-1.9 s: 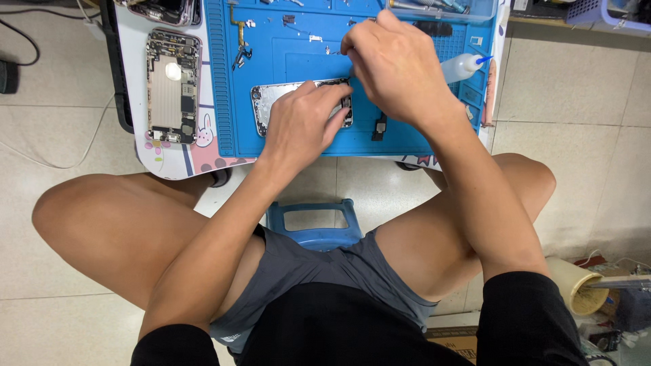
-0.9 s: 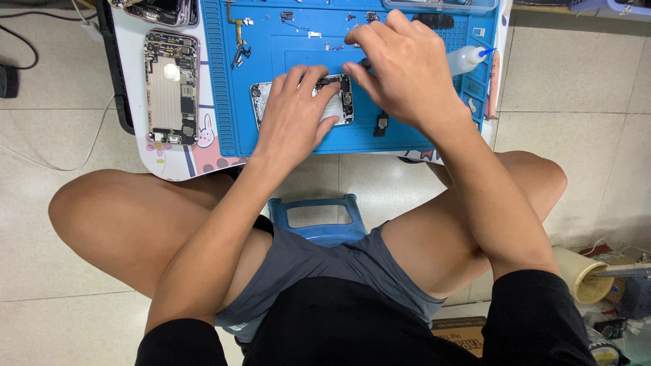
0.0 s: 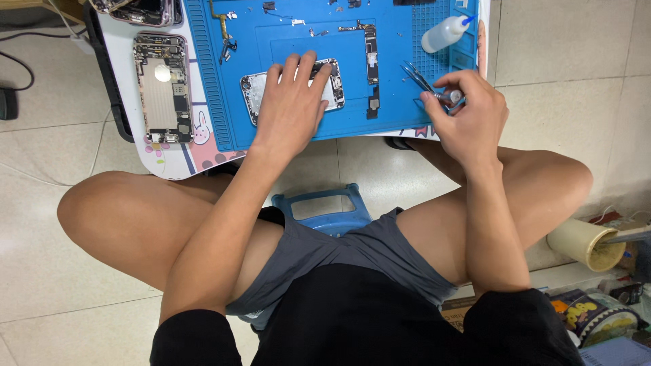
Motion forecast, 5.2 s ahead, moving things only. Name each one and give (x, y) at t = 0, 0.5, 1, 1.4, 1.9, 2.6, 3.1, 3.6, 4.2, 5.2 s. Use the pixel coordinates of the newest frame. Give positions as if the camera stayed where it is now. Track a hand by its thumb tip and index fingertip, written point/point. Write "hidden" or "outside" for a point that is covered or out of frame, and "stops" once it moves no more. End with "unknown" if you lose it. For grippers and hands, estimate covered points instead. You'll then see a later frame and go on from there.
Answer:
silver precision screwdriver: (455, 100) (457, 101) (413, 107) (408, 106) (412, 103) (400, 100) (425, 98) (380, 108) (391, 47) (427, 4)
left hand: (324, 99)/(326, 64) (323, 112)/(325, 68) (323, 111)/(320, 67) (325, 109)/(325, 63) (326, 108)/(328, 61) (324, 108)/(323, 60) (362, 101)/(361, 92) (360, 106)/(363, 102) (352, 69)/(359, 67) (319, 30)/(332, 27)
right hand: (426, 90)/(435, 89) (435, 87)/(428, 82) (398, 93)/(403, 98) (402, 93)/(397, 96) (395, 92)/(401, 95) (406, 101)/(396, 93) (406, 100)/(416, 85) (367, 109)/(375, 93) (351, 60)/(382, 41) (414, 1)/(394, 5)

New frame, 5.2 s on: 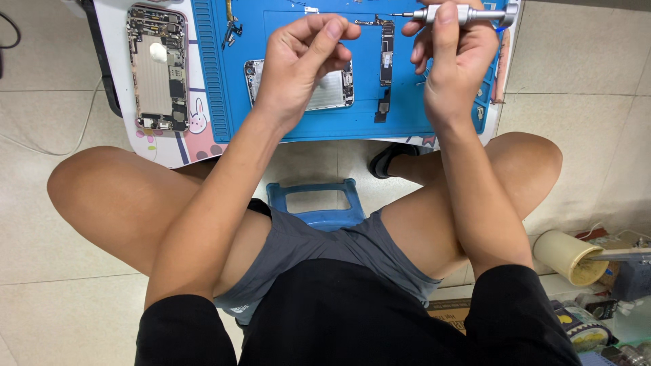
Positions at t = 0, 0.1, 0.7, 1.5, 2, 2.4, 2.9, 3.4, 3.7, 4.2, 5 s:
silver precision screwdriver: (460, 14) (453, 19) (415, 53) (413, 55) (413, 42) (412, 28) (412, 27) (412, 25) (413, 26) (412, 25) (379, 36)
left hand: (337, 29)/(351, 26) (339, 33)/(353, 33) (343, 47)/(364, 47) (346, 53)/(362, 49) (347, 49)/(362, 45) (350, 46)/(357, 36) (355, 41)/(358, 34) (356, 41)/(358, 39) (357, 43)/(360, 40) (359, 44)/(359, 39) (346, 104)/(333, 63)
right hand: (447, 11)/(423, 11) (436, 14)/(429, 7) (395, 49)/(396, 40) (391, 53)/(394, 42) (391, 44)/(393, 32) (392, 27)/(389, 20) (398, 24)/(390, 20) (399, 21)/(392, 19) (400, 21)/(393, 20) (398, 21)/(391, 19) (357, 42)/(359, 41)

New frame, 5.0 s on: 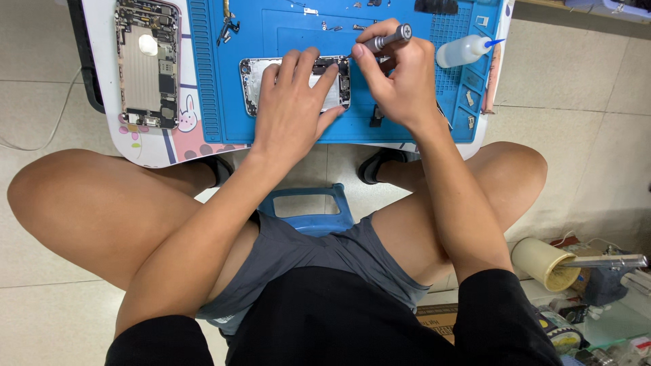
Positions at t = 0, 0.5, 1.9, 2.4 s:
silver precision screwdriver: (380, 42) (368, 45) (358, 41) (353, 47)
right hand: (358, 46)/(360, 46) (348, 49)/(352, 49) (339, 54)/(354, 26) (352, 34)/(348, 36)

